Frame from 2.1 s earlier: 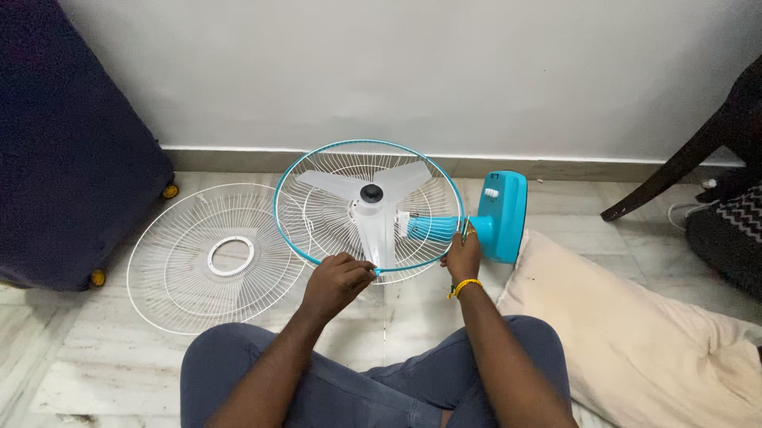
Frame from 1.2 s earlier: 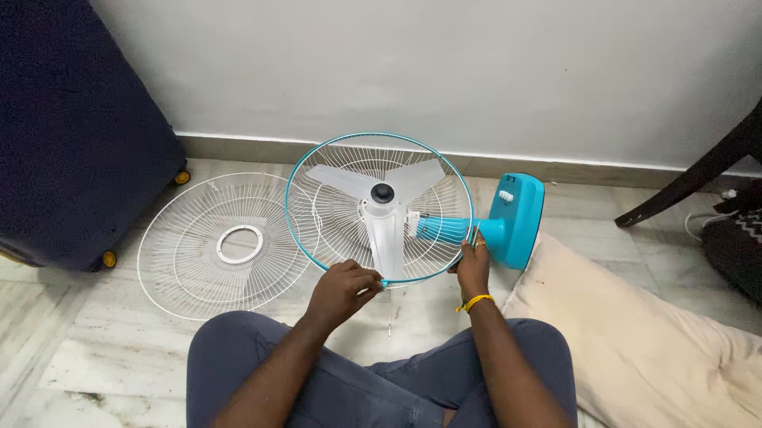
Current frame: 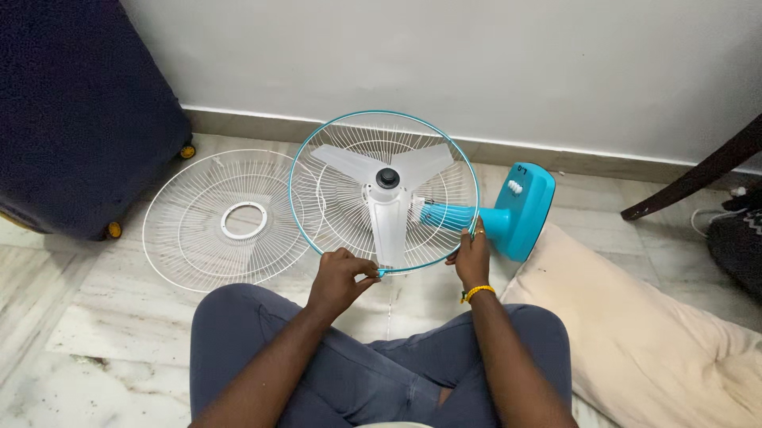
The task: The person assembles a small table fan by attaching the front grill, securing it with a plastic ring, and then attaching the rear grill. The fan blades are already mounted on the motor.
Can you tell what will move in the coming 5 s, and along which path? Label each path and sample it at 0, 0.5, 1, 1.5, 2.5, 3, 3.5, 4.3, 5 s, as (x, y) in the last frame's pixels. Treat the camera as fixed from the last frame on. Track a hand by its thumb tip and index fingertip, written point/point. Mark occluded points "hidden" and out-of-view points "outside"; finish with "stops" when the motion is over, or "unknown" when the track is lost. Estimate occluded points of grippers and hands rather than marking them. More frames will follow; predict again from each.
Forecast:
green-handled screwdriver: (473, 232) (470, 233) (470, 235) (470, 235) (492, 235) (418, 254) (384, 244) (379, 240) (371, 239)
left hand: (380, 281)/(377, 274) (371, 282)/(377, 272) (370, 280)/(373, 273) (369, 282)/(372, 272) (376, 268)/(373, 253) (355, 239)/(354, 224) (345, 237)/(340, 231) (341, 241)/(337, 228) (344, 246)/(339, 239)
right hand: (465, 231)/(477, 213) (464, 235)/(477, 213) (461, 234)/(478, 216) (461, 236)/(479, 215) (479, 223)/(483, 209) (404, 259)/(399, 241) (370, 247)/(368, 234) stops

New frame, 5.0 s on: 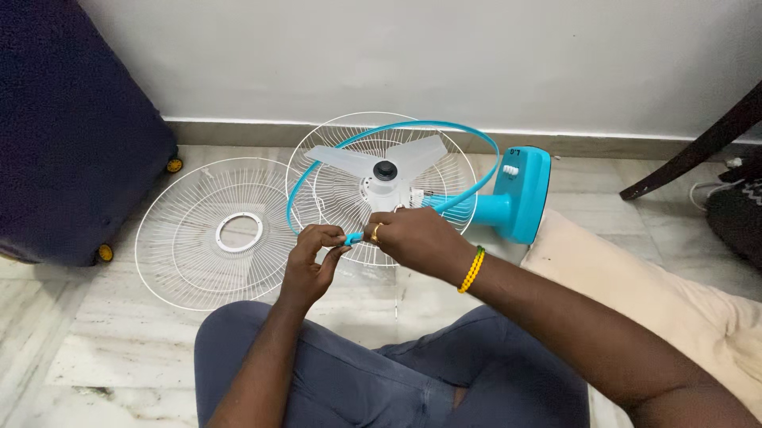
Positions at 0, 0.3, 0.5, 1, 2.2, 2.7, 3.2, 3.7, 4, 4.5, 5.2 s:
green-handled screwdriver: (376, 239) (379, 241) (380, 241) (379, 244) (375, 241) (386, 242) (387, 240) (386, 243) (384, 244) (392, 241) (390, 244)
right hand: (372, 244)/(372, 240) (372, 244)/(382, 243) (368, 247)/(386, 246) (375, 250)/(382, 242) (383, 247)/(366, 242) (380, 253)/(367, 240) (375, 249)/(379, 236) (390, 253)/(393, 246) (388, 253)/(389, 247) (384, 249)/(392, 246) (398, 252)/(387, 238)

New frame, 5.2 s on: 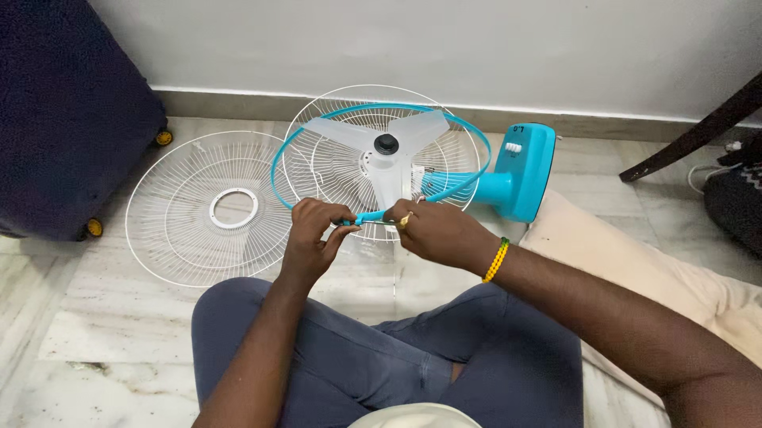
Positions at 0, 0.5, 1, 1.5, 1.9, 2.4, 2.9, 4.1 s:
teal plastic grill ring: (381, 162) (386, 161) (385, 160) (381, 162) (387, 158) (413, 116) (421, 146) (394, 166)
green-handled screwdriver: (391, 222) (385, 219) (383, 218) (391, 219) (388, 217) (370, 219) (358, 213) (381, 221)
left hand: (359, 230)/(352, 220) (353, 224)/(346, 214) (353, 224)/(346, 214) (355, 225)/(349, 215) (347, 220)/(340, 210) (318, 215)/(307, 213) (329, 220)/(320, 216) (349, 230)/(343, 224)
right hand: (399, 230)/(387, 216) (394, 228)/(378, 212) (397, 226)/(382, 218) (385, 226)/(382, 219) (383, 226)/(385, 213) (370, 234)/(365, 219) (365, 222)/(355, 213) (378, 232)/(383, 219)

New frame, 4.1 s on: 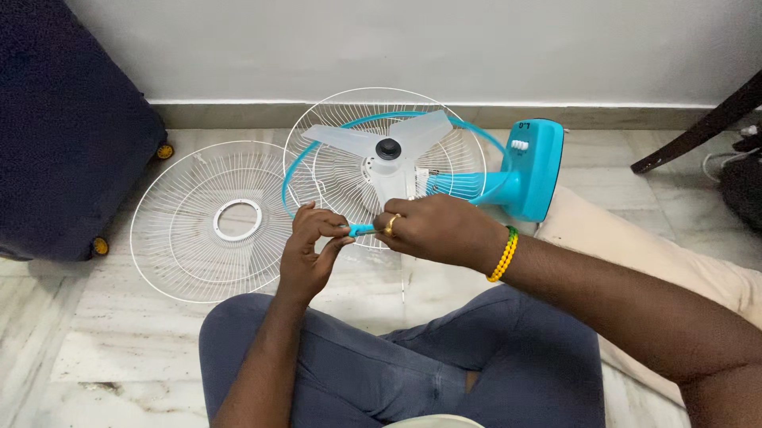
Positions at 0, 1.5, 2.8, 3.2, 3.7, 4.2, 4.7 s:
teal plastic grill ring: (395, 172) (384, 171) (391, 162) (403, 162) (402, 163) (403, 165) (408, 157)
green-handled screwdriver: (383, 231) (391, 231) (395, 226) (370, 228) (368, 228) stops
left hand: (352, 239)/(345, 234) (363, 239)/(357, 228) (344, 233)/(335, 224) (336, 232)/(326, 225) (336, 233)/(327, 226) (337, 233)/(329, 227) (325, 231)/(319, 224)
right hand: (381, 243)/(386, 229) (397, 242)/(400, 234) (393, 238)/(386, 219) (370, 239)/(367, 227) (368, 242)/(366, 229) (368, 243)/(367, 230) (377, 244)/(363, 228)

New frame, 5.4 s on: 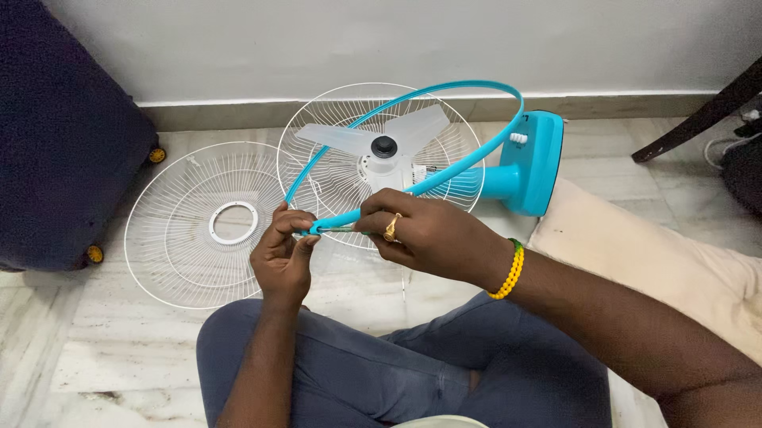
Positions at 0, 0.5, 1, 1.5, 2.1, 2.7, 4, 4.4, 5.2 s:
teal plastic grill ring: (405, 155) (401, 162) (390, 167) (380, 164) (376, 165) (377, 167) (376, 168) (374, 162) (383, 192)
green-handled screwdriver: (360, 231) (362, 230) (386, 226) (396, 214) (411, 222) (415, 229) (405, 234) stops
left hand: (320, 234)/(312, 227) (326, 235)/(318, 228) (344, 246)/(340, 231) (335, 237)/(353, 221) (338, 230)/(346, 221) (338, 230)/(346, 222) (374, 254)/(369, 236) (371, 258)/(370, 239) (363, 253)/(374, 241)
right hand: (370, 245)/(362, 231) (377, 240)/(360, 226) (398, 238)/(384, 227) (413, 222)/(400, 213) (422, 235)/(415, 215) (419, 245)/(416, 223) (404, 243)/(396, 233) stops

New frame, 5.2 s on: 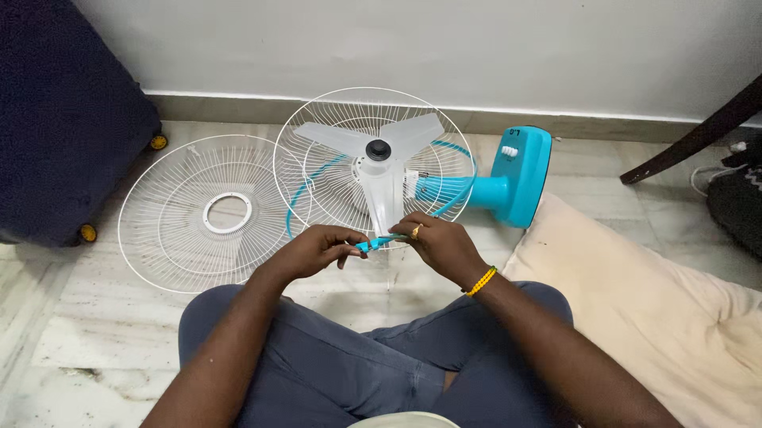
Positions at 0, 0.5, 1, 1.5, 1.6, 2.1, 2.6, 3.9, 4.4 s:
teal plastic grill ring: (381, 194) (407, 189) (406, 190) (406, 186) (405, 185) (407, 189) (408, 187) (405, 200) (392, 199)
left hand: (357, 251)/(369, 240) (351, 241)/(362, 236) (347, 242)/(357, 238) (345, 238)/(355, 233) (343, 237)/(352, 233) (338, 240)/(348, 238) (339, 239)/(348, 237) (339, 243)/(349, 234) (347, 243)/(353, 232)
right hand: (402, 242)/(393, 230) (399, 229)/(385, 217) (390, 230)/(378, 219) (383, 248)/(369, 212) (388, 244)/(373, 207) (390, 226)/(380, 210) (393, 233)/(384, 207) (392, 248)/(395, 241) (398, 238)/(397, 233)

